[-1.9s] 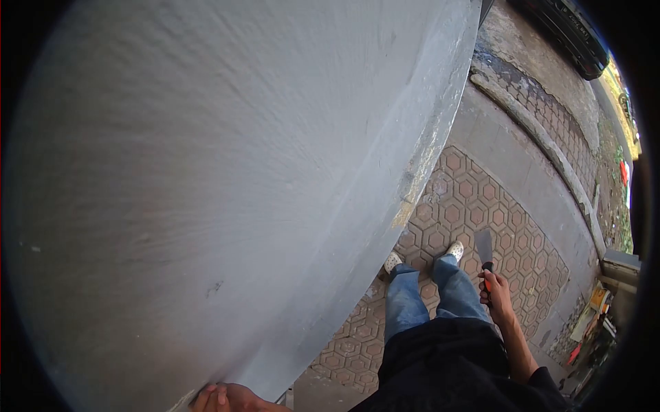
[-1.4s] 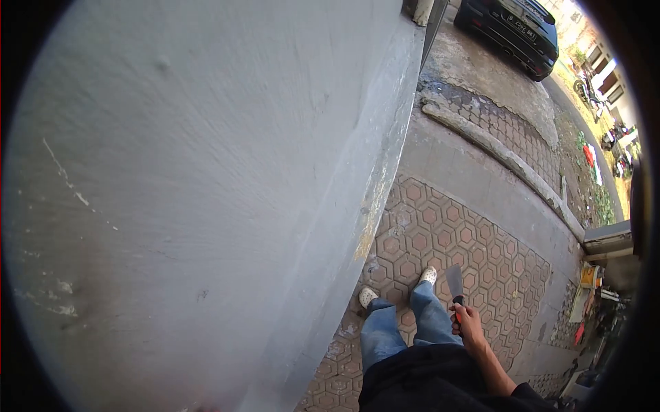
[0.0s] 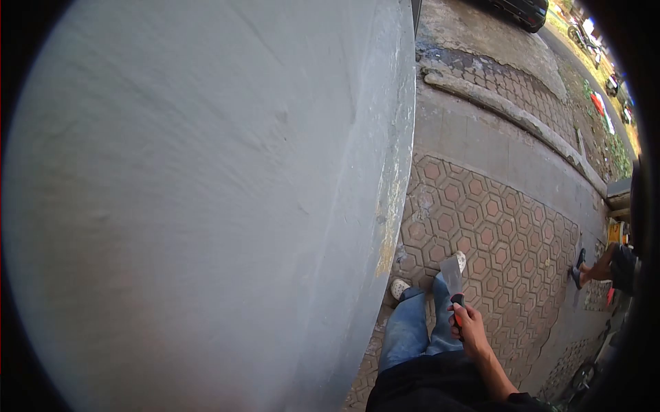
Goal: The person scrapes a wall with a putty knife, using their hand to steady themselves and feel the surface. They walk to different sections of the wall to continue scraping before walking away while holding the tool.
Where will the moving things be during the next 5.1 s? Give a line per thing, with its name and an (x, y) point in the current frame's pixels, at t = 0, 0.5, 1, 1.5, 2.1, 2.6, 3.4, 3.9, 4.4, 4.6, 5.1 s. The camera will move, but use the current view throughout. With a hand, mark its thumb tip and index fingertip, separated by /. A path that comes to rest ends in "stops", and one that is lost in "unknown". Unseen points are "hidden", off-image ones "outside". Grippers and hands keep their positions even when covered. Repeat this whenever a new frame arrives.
putty knife with black and orange handle: (521, 300) (549, 295) (577, 288) (613, 258) (604, 131) (582, 78) (570, 56) hidden hidden hidden hidden

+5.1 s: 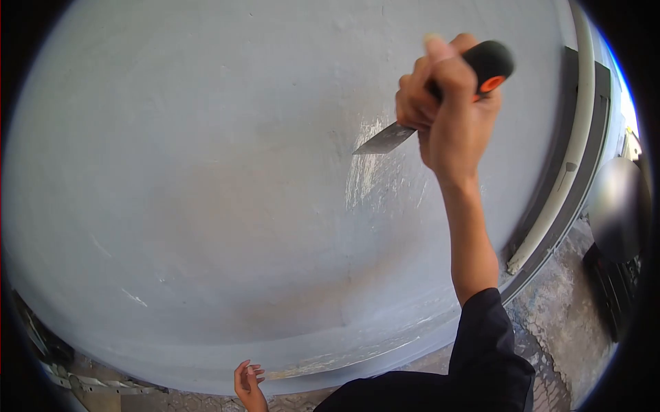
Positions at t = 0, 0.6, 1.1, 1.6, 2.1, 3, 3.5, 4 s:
putty knife with black and orange handle: (421, 113) (405, 117) (403, 138) (410, 145) (433, 111) (383, 132) (401, 127) (401, 112)
left hand: (251, 371)/(248, 361) (247, 355)/(245, 347) (248, 342)/(246, 335) (257, 346)/(255, 340) (259, 344)/(258, 338) (263, 341)/(262, 336) (265, 333)/(260, 326) (352, 180)/(357, 98)
right hand: (440, 40)/(446, 76) (473, 59)/(470, 94) (419, 76)/(435, 105) (448, 100)/(444, 126) (507, 72)/(494, 105) (389, 73)/(400, 101) (418, 62)/(419, 87) (407, 50)/(411, 70)

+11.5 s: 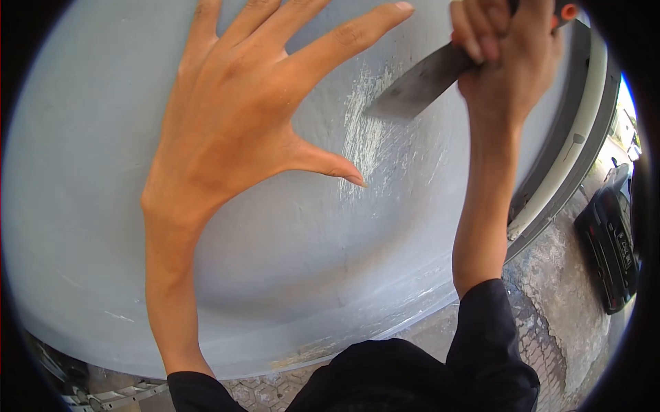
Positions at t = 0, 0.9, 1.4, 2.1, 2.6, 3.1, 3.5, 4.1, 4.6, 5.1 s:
putty knife with black and orange handle: (466, 54) (446, 84) (454, 325) outside outside (569, 395) hidden hidden hidden hidden
left hand: (352, 152)/(382, 19) (329, 177)/(356, 34) (340, 209)/(339, 38) (472, 407)/(467, 407) outside (570, 393)/(565, 398) unknown
right hand: outside/(489, 11) outside/(471, 22) (452, 301)/(452, 310) outside outside (565, 397)/(562, 398) unknown

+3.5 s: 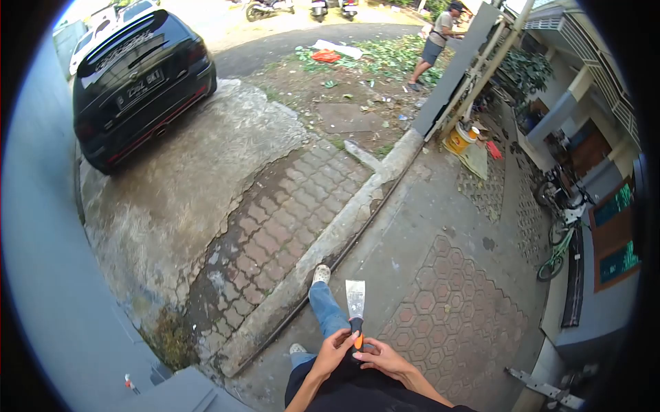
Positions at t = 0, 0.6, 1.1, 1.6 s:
putty knife with black and orange handle: (356, 323) (366, 153) (355, 92) (373, 61)
left hand: (355, 334)/(357, 330) (371, 158)/(368, 159) (355, 88)/(354, 90) (369, 56)/(367, 60)
right hand: (358, 354)/(356, 342) (371, 173)/(365, 170) (359, 96)/(359, 102) (373, 64)/(371, 69)

